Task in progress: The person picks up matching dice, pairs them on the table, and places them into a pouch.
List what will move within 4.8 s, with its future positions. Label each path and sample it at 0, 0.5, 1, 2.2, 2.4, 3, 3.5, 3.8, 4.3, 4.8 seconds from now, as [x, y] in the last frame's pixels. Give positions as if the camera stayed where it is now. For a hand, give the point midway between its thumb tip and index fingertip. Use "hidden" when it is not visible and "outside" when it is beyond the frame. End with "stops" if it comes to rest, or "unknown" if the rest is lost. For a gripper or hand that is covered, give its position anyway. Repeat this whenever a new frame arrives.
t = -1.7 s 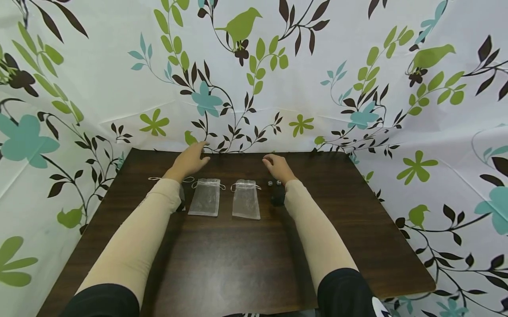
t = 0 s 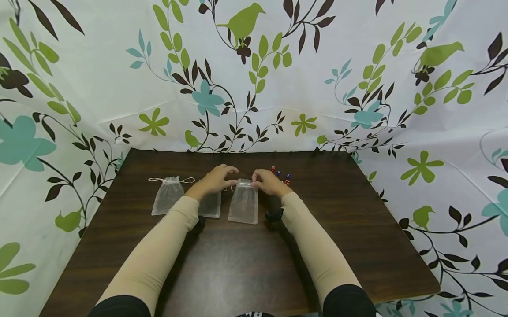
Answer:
sheer white drawstring pouch: [244, 202] [244, 190] [248, 183] [242, 180] [242, 180] [241, 183] [241, 186] [241, 190] [240, 193] [240, 195]
left hand: [235, 177] [236, 174] [234, 173] [233, 182] [232, 183] [230, 185] [231, 186] [232, 189] [232, 192] [231, 193]
right hand: [250, 185] [247, 174] [248, 169] [244, 182] [244, 184] [245, 185] [245, 187] [245, 190] [245, 192] [244, 194]

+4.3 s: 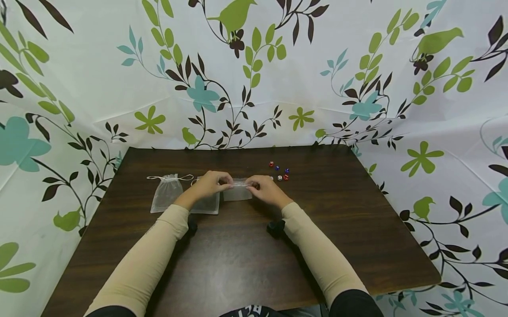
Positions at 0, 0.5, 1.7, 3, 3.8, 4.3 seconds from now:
right hand: [242, 188] [242, 190] [270, 177] [268, 180] [270, 179] [269, 187]

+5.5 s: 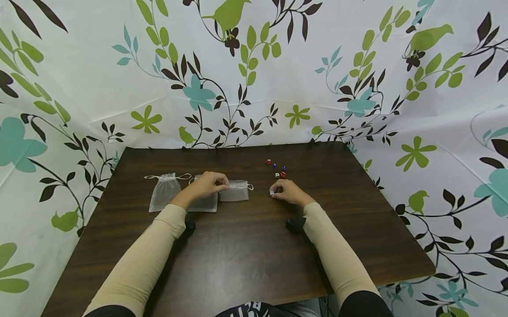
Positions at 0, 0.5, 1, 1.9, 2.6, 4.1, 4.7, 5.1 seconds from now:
right hand: [269, 196] [268, 193] [274, 178] [275, 173] stops

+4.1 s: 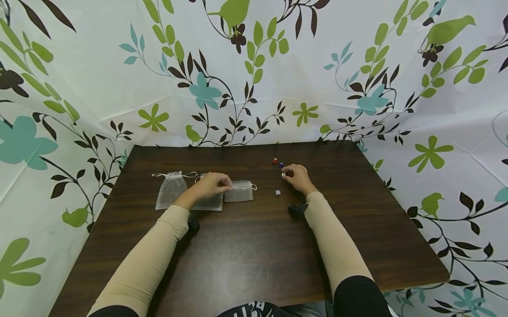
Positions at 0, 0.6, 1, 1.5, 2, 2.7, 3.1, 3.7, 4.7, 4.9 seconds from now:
white die: [283, 174] [284, 175] [284, 174] [286, 175] [287, 178] [286, 186] [285, 190] [282, 192] stops
right hand: [281, 175] [281, 175] [282, 173] [283, 174] [284, 178] [283, 187] [281, 192] [278, 193] stops

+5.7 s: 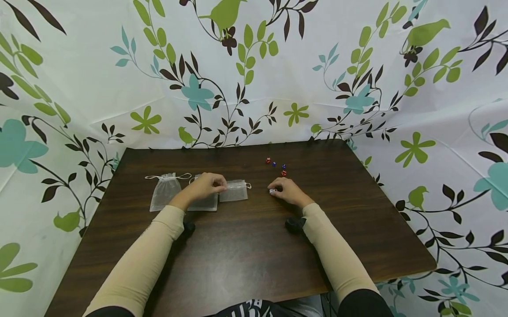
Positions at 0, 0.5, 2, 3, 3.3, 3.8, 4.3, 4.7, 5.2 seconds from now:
sheer white drawstring pouch: [233, 191] [233, 191] [233, 191] [230, 188] [230, 186] [231, 182] [231, 181] [233, 177] [233, 185]
white die: [271, 191] [270, 188] [240, 177] [238, 192] [237, 192] [236, 190] [231, 194] [232, 186] [232, 187]
left hand: [223, 191] [223, 192] [224, 191] [222, 187] [221, 182] [221, 177] [221, 172] [220, 172] [223, 185]
right hand: [267, 192] [266, 188] [233, 176] [234, 179] [236, 182] [240, 175] [241, 170] [243, 173] [243, 183]

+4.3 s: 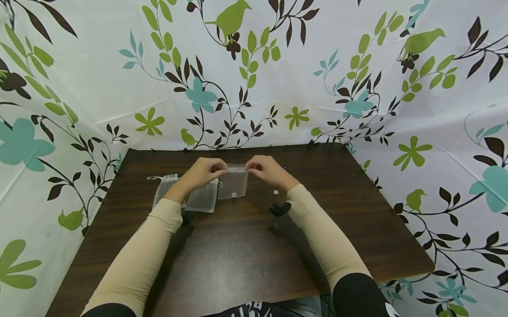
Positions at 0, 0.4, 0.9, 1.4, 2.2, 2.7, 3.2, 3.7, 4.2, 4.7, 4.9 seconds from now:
sheer white drawstring pouch: [233, 181] [236, 178] [235, 186] [234, 190] stops
white die: [276, 192] [276, 192] [276, 192] hidden hidden [276, 192] [275, 192] [272, 189] [266, 182] [256, 175] [251, 172]
left hand: [223, 173] [223, 173] [225, 185] [225, 188] stops
right hand: [243, 171] [245, 174] [245, 184] [245, 185] [265, 189] [269, 194] [270, 194] [266, 191] [260, 182] [250, 175] [244, 173]

